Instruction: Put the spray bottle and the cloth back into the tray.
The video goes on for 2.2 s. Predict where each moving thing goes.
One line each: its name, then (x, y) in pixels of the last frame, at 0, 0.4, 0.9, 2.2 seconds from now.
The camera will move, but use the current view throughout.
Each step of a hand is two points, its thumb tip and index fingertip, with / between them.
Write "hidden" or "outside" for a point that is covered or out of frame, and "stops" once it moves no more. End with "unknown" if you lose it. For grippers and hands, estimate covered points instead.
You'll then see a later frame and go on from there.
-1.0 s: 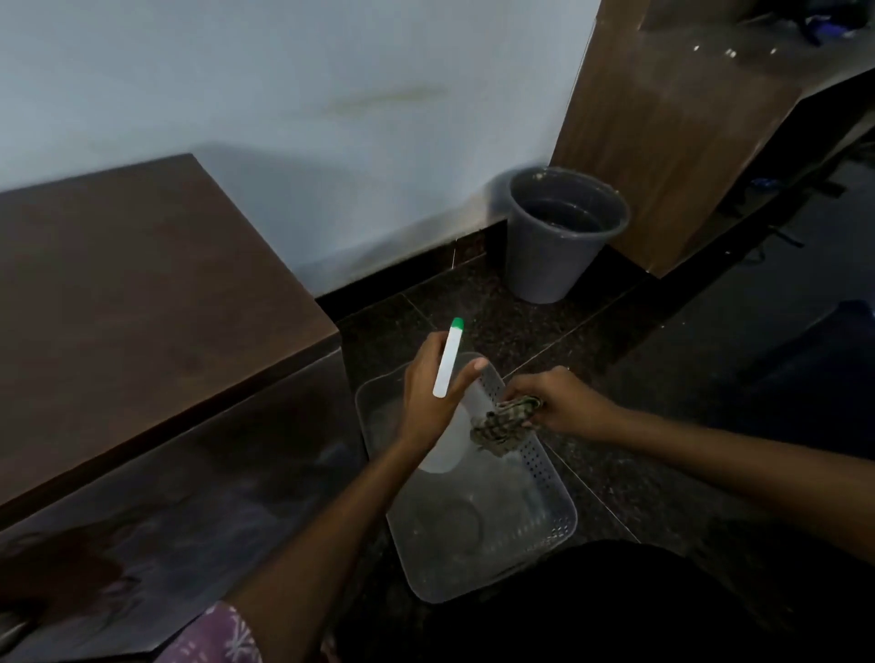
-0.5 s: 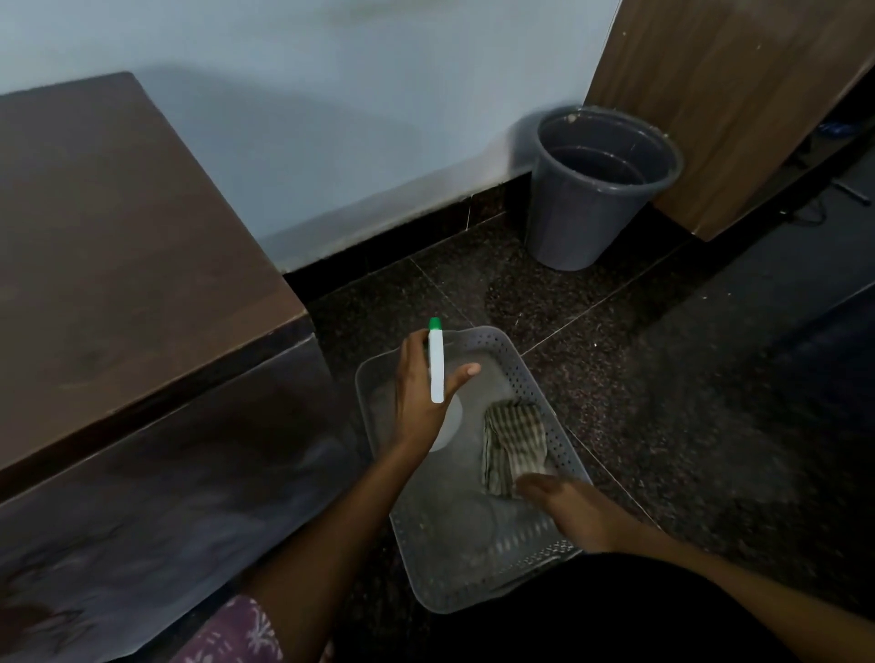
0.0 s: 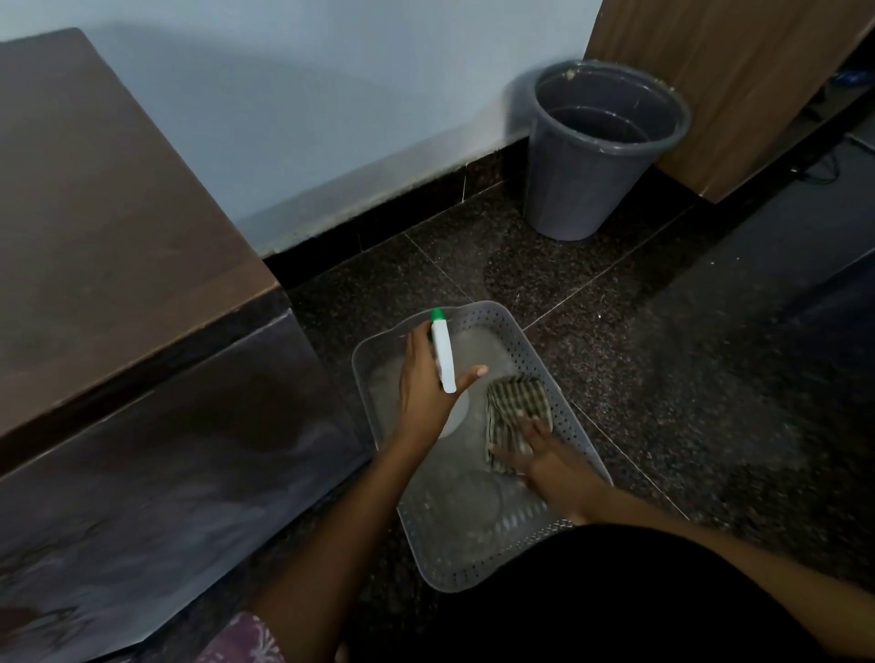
green checked cloth: (518, 420) (509, 443) stops
grey perforated plastic tray: (479, 448) (479, 448) (477, 450) (426, 326)
left hand: (488, 370)/(435, 325) (474, 452)/(423, 388) (454, 580)/(451, 528) (445, 435)/(433, 425)
right hand: (518, 469)/(488, 439) (533, 521)/(522, 504) (512, 521)/(493, 469) (462, 401)/(461, 383)

